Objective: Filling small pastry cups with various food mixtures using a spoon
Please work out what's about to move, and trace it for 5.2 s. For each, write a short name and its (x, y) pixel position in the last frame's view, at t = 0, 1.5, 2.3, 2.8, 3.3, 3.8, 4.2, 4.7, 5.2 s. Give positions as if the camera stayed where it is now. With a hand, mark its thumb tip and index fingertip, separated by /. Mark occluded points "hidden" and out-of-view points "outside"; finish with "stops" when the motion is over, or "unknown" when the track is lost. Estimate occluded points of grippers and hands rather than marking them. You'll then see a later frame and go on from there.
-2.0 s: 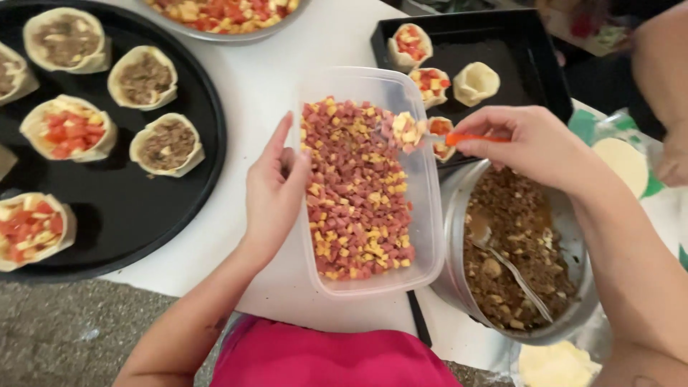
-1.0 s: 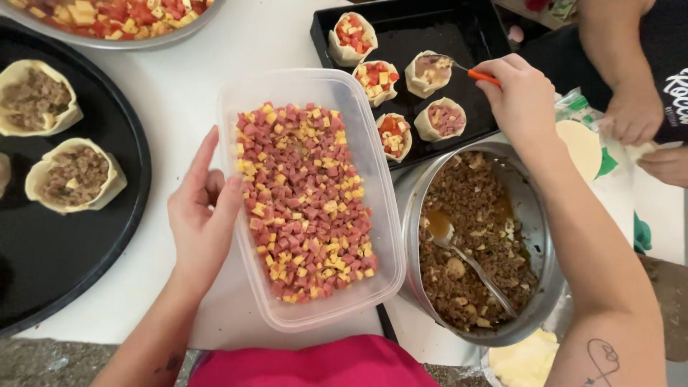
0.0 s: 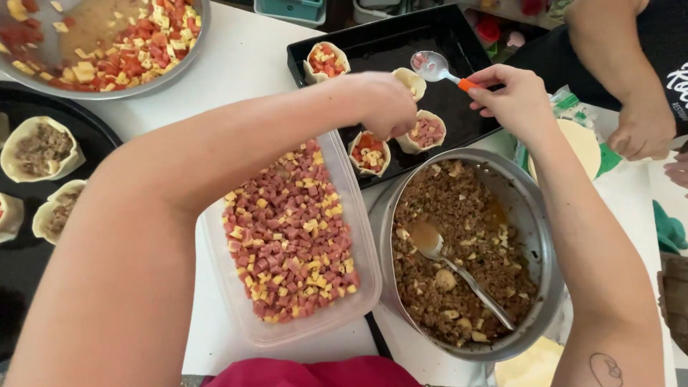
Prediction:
metal spoon with orange handle: (459, 83) (327, 168) (419, 96) (442, 83) (442, 61) (281, 159) (312, 169) (407, 107) (444, 83)
left hand: (386, 128)/(390, 133) (256, 100)/(254, 113) (251, 101)/(258, 106) (254, 103)/(261, 96) (250, 101)/(255, 103) (251, 102)/(259, 106) (251, 100)/(258, 107) (251, 104)/(258, 106) (252, 105)/(261, 98)
right hand: (470, 92)/(466, 87) (337, 171)/(339, 170) (430, 102)/(426, 101) (453, 91)/(452, 79) (449, 69)/(448, 60) (284, 167)/(285, 149) (318, 174)/(322, 169) (411, 114)/(414, 113) (449, 92)/(452, 81)

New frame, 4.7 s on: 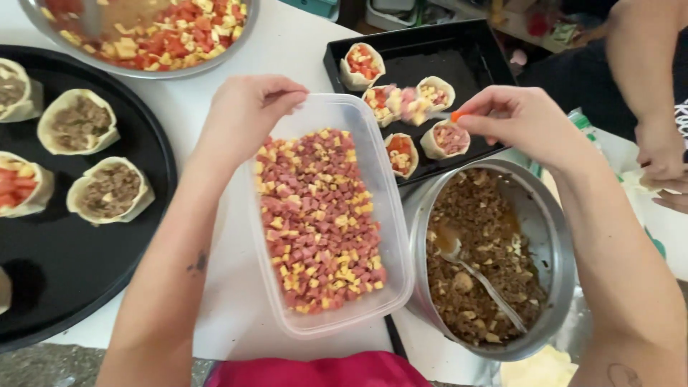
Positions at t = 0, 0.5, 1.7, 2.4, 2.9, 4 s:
metal spoon with orange handle: (451, 116) (474, 95) (476, 96) (486, 76) (482, 97) (362, 170)
right hand: (455, 123)/(457, 123) (478, 104)/(482, 93) (480, 95)/(483, 102) (493, 75)/(496, 90) (485, 98)/(494, 102) (371, 174)/(370, 172)

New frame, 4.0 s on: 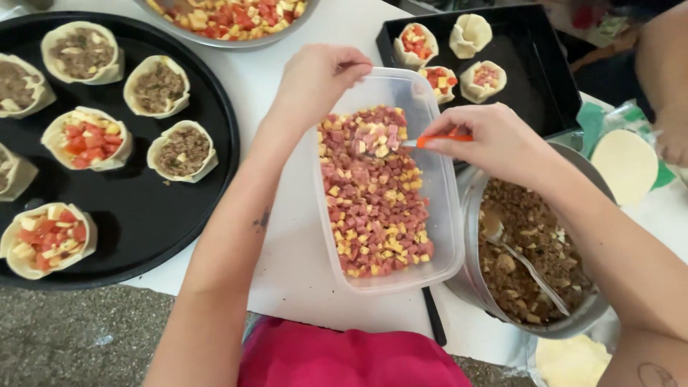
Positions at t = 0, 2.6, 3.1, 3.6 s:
clear plastic container of diced ham and cheese: (385, 183) (370, 140) (363, 140) (379, 158)
left hand: (366, 69)/(369, 77) (369, 61)/(377, 61) (366, 60)/(372, 62) (357, 58)/(365, 55)

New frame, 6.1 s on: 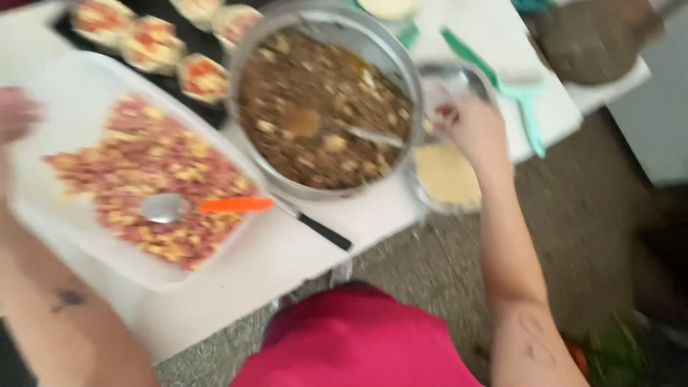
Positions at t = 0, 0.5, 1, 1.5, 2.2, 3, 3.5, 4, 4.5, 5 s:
metal spoon with orange handle: (202, 206) (202, 206) (202, 206) (196, 206) (150, 161) outside outside outside (123, 29) (139, 139)
clear plastic container of diced ham and cheese: (134, 172) (171, 173) (153, 186) (174, 167) (170, 174) (171, 168) (170, 174) (166, 175) stops
small piece of cheese: (435, 118) (453, 33) outside hidden hidden hidden hidden hidden hidden hidden
left hand: (43, 122)/(52, 111) (32, 102)/(43, 96) (10, 103)/(32, 107) (40, 101)/(48, 113) (27, 112)/(50, 111) (24, 89)/(41, 94) (28, 93)/(39, 93) (18, 89)/(38, 96) (21, 91)/(40, 103) (23, 90)/(40, 105)
right hand: (446, 124)/(444, 120) (456, 32)/(467, 27) outside (206, 221)/(204, 191) (149, 171)/(150, 160) outside outside outside (125, 31)/(118, 17) (136, 140)/(138, 131)

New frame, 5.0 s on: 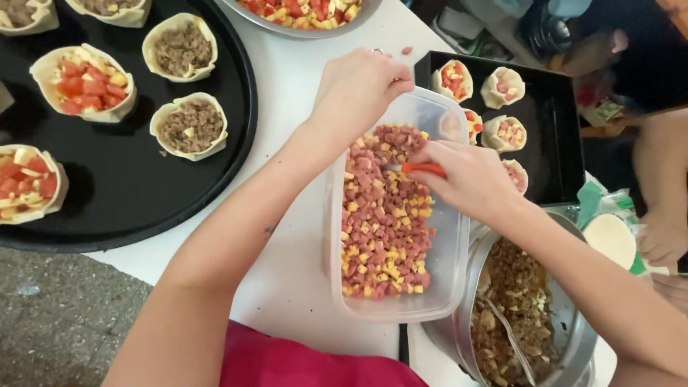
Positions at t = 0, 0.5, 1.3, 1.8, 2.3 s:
metal spoon with orange handle: (403, 168) (455, 171) (389, 158) (450, 171) (500, 157)
right hand: (411, 175)/(416, 169) (463, 181)/(465, 173) (394, 164)/(401, 158) (460, 181)/(459, 177) (509, 168)/(509, 160)

